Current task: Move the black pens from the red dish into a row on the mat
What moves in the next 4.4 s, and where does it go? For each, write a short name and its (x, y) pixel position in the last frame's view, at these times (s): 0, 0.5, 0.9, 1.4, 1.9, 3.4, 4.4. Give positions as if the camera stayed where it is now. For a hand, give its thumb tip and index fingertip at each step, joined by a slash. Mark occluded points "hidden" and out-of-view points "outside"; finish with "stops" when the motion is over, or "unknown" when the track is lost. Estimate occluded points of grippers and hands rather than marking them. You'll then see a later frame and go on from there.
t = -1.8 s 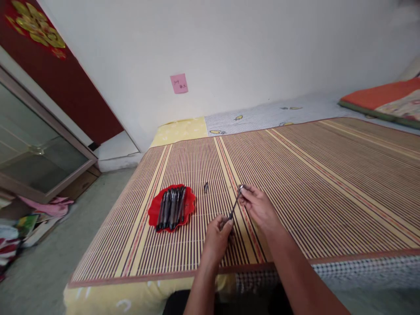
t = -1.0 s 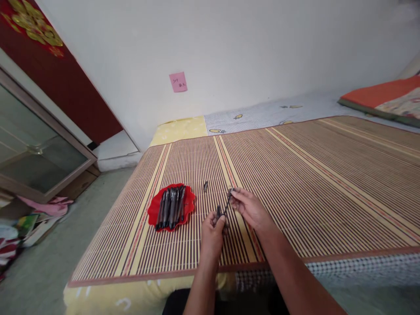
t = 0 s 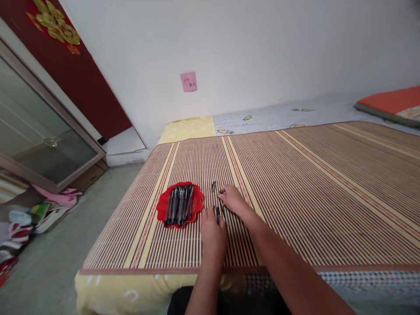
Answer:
black pen: (218, 215) (219, 213) (215, 205) (213, 203) (217, 208) (214, 219) (215, 215)
right hand: (218, 196)/(218, 194) (222, 192)/(216, 188) (219, 188)/(210, 186) (217, 190)/(208, 188) (222, 202)/(217, 195) (223, 205)/(218, 197) (224, 207)/(218, 198)

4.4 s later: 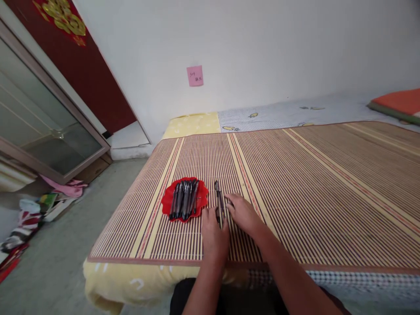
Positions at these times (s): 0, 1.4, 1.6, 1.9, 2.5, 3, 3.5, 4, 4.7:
black pen: (219, 211) (221, 202) stops
black pen: (195, 197) (194, 191) (193, 188) (195, 185) (243, 206) (250, 216) (236, 211) (240, 213) (235, 213)
clear and black pen cap: hidden hidden hidden hidden (255, 192) (281, 183) (259, 196) (262, 196) (250, 192)
left hand: (221, 218)/(219, 209) (193, 197)/(190, 194) (195, 194)/(190, 191) (195, 188)/(192, 189) (252, 205)/(243, 209) (260, 215)/(247, 223) (245, 211)/(242, 213) (248, 210)/(244, 214) (239, 206)/(234, 211)
right hand: (228, 203)/(223, 194) (244, 198)/(239, 196) (242, 197)/(237, 195) (243, 196)/(237, 194) (247, 193)/(245, 199) (270, 183)/(269, 188) (242, 196)/(244, 201) (244, 198)/(244, 201) (246, 193)/(240, 195)

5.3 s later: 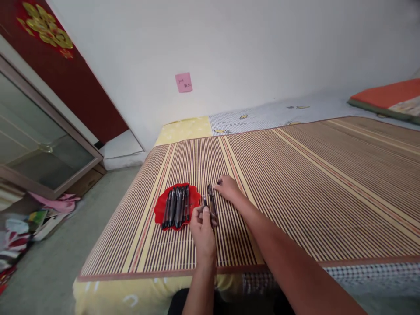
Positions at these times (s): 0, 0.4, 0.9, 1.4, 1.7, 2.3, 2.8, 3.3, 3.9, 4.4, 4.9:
black pen: (205, 209) (204, 210) (203, 209) (204, 209) (205, 209) (223, 216) (230, 213) (227, 216) (211, 210) (219, 212) (221, 211)
thin pen refill: hidden hidden hidden hidden hidden hidden hidden (259, 200) (222, 215) (222, 215) (225, 209)
left hand: (207, 206)/(208, 211) (206, 207)/(207, 211) (205, 208)/(206, 212) (206, 207)/(207, 211) (208, 208)/(208, 212) (227, 213)/(222, 215) (234, 214)/(233, 223) (231, 216)/(230, 214) (214, 208)/(214, 202) (218, 232)/(226, 221) (220, 224)/(224, 215)
right hand: (212, 186)/(216, 185) (215, 187)/(214, 185) (215, 186)/(212, 183) (215, 186)/(212, 184) (218, 185)/(215, 184) (223, 204)/(224, 204) (229, 199)/(227, 199) (259, 183)/(259, 184) (229, 202)/(227, 197) (229, 207)/(222, 199) (231, 212)/(224, 206)

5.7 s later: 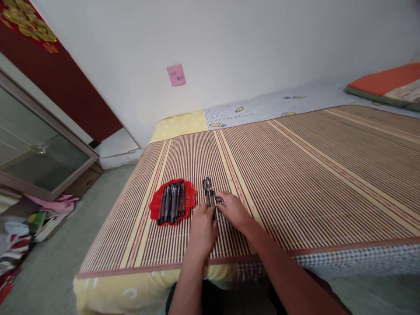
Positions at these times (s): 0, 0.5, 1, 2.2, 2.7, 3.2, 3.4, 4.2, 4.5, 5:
black pen: (163, 205) (163, 205) (163, 205) (164, 202) (165, 201) (224, 196) (222, 199) (225, 205) (222, 206) (224, 209)
clear and black pen cap: hidden hidden hidden hidden hidden (226, 182) (226, 184) (247, 186) (235, 186) (236, 190)
left hand: (214, 221)/(217, 210) (220, 220)/(219, 208) (217, 216)/(217, 208) (170, 205)/(166, 207) (169, 205)/(167, 209) (224, 205)/(221, 209) (223, 208)/(222, 205) (226, 204)/(225, 214) (226, 206)/(224, 211) (231, 206)/(226, 212)
right hand: (218, 205)/(214, 198) (223, 208)/(212, 197) (223, 207)/(211, 198) (255, 171)/(255, 177) (252, 172)/(251, 178) (228, 183)/(228, 188) (225, 187)/(227, 191) (243, 177)/(240, 178) (225, 189)/(228, 192) (224, 194)/(228, 197)

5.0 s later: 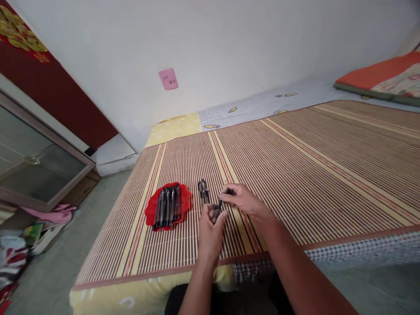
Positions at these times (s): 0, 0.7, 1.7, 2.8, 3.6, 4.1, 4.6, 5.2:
black pen: (218, 211) (223, 225) (228, 218) (209, 212) (201, 211) stops
thin pen refill: hidden hidden (242, 188) hidden hidden hidden hidden (239, 209)
clear and black pen cap: (229, 192) (228, 193) (257, 176) (228, 192) (211, 180) (209, 182) (214, 177) (223, 176)
left hand: (225, 208)/(221, 213) (223, 209)/(226, 214) (232, 214)/(236, 223) (214, 209)/(211, 206) (206, 207)/(204, 204) stops
right hand: (218, 195)/(222, 198) (219, 198)/(221, 202) (248, 171)/(251, 174) (222, 194)/(222, 196) (210, 177)/(209, 177) (208, 180)/(207, 179) (211, 180)/(210, 177) (224, 180)/(221, 178)

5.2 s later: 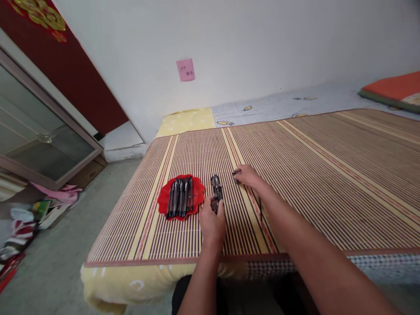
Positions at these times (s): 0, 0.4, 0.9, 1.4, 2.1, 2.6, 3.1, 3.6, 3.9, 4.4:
black pen: (215, 206) (215, 205) (215, 206) (215, 205) (215, 206) (216, 205) (216, 205) (215, 205) (223, 209) (231, 202)
clear and black pen cap: (236, 173) (236, 175) (226, 176) (222, 178) stops
right hand: (236, 177)/(233, 175) (236, 179)/(236, 179) (224, 178)/(226, 177) (223, 180)/(222, 179) (223, 180)/(221, 179) (224, 179)/(219, 175) (225, 184)/(218, 176) (225, 182)/(220, 174) (226, 215)/(225, 209) (231, 203)/(230, 197)

